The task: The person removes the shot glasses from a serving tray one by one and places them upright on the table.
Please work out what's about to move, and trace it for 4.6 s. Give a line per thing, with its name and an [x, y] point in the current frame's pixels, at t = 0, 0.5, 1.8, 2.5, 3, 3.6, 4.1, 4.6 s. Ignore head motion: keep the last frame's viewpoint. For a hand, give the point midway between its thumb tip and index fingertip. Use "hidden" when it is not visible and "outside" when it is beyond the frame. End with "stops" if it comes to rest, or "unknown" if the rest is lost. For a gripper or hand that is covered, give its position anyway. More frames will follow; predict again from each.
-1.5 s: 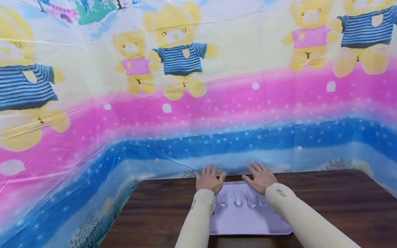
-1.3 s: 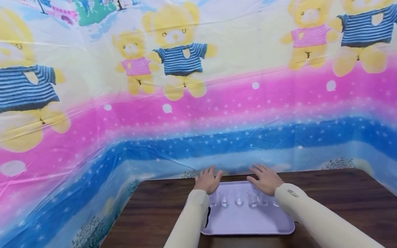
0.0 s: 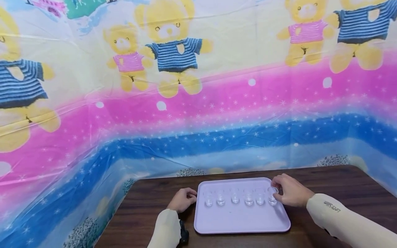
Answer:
clear shot glass: [273, 196] [271, 193] [279, 176] stops
clear shot glass: [261, 198] [261, 198] [261, 198] [261, 198] [261, 198] [260, 196] [265, 191] [280, 181]
right hand: [265, 188] [263, 186] [272, 170] [259, 173] [254, 182] [252, 188] [256, 184] [271, 176]

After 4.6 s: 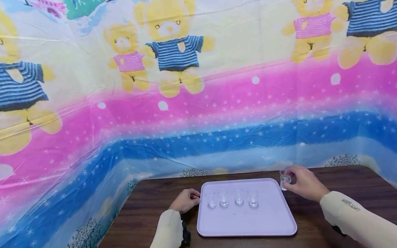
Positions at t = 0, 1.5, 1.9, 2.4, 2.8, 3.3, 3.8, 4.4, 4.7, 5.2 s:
clear shot glass: [253, 199] [253, 199] [253, 199] [253, 199] [253, 199] [254, 198] [259, 196] [269, 192] [279, 190] [291, 191]
right hand: [276, 177] [273, 176] [262, 183] [250, 189] [247, 191] [247, 192] [253, 188] [262, 186] [271, 183] [283, 186]

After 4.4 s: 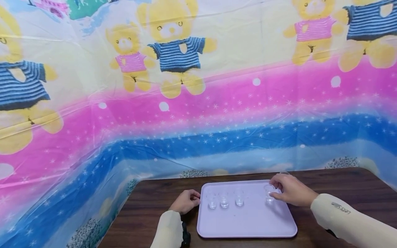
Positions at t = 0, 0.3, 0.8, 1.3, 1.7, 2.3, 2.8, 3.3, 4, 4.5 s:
clear shot glass: [270, 194] [279, 191] [291, 193] stops
right hand: [263, 187] [272, 185] [283, 187] [285, 189] [284, 188] [275, 181] [254, 184] [238, 187] [232, 191] [238, 187]

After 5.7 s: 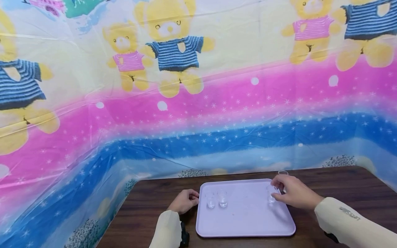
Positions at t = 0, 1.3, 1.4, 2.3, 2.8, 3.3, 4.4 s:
clear shot glass: [272, 195] [297, 202] stops
right hand: [264, 187] [288, 194] [287, 194] [270, 184] [244, 185] [227, 186] [217, 191]

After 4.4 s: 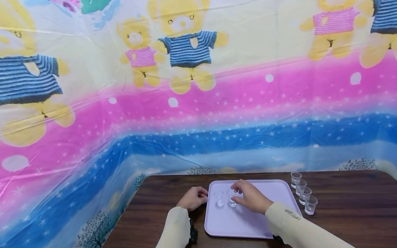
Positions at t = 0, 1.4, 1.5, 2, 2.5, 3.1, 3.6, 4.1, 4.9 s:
clear shot glass: [232, 198] [271, 203] [275, 204] [295, 208] [313, 214] [320, 217] stops
right hand: [226, 190] [263, 194] [267, 196] [285, 200] [302, 206] [308, 208] [288, 193] [252, 185] [219, 188]

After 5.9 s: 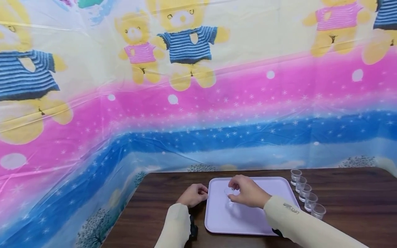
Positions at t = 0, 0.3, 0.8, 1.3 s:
clear shot glass: [230, 196] [241, 196] [261, 203] [289, 208]
right hand: [224, 189] [235, 189] [253, 194] [281, 200]

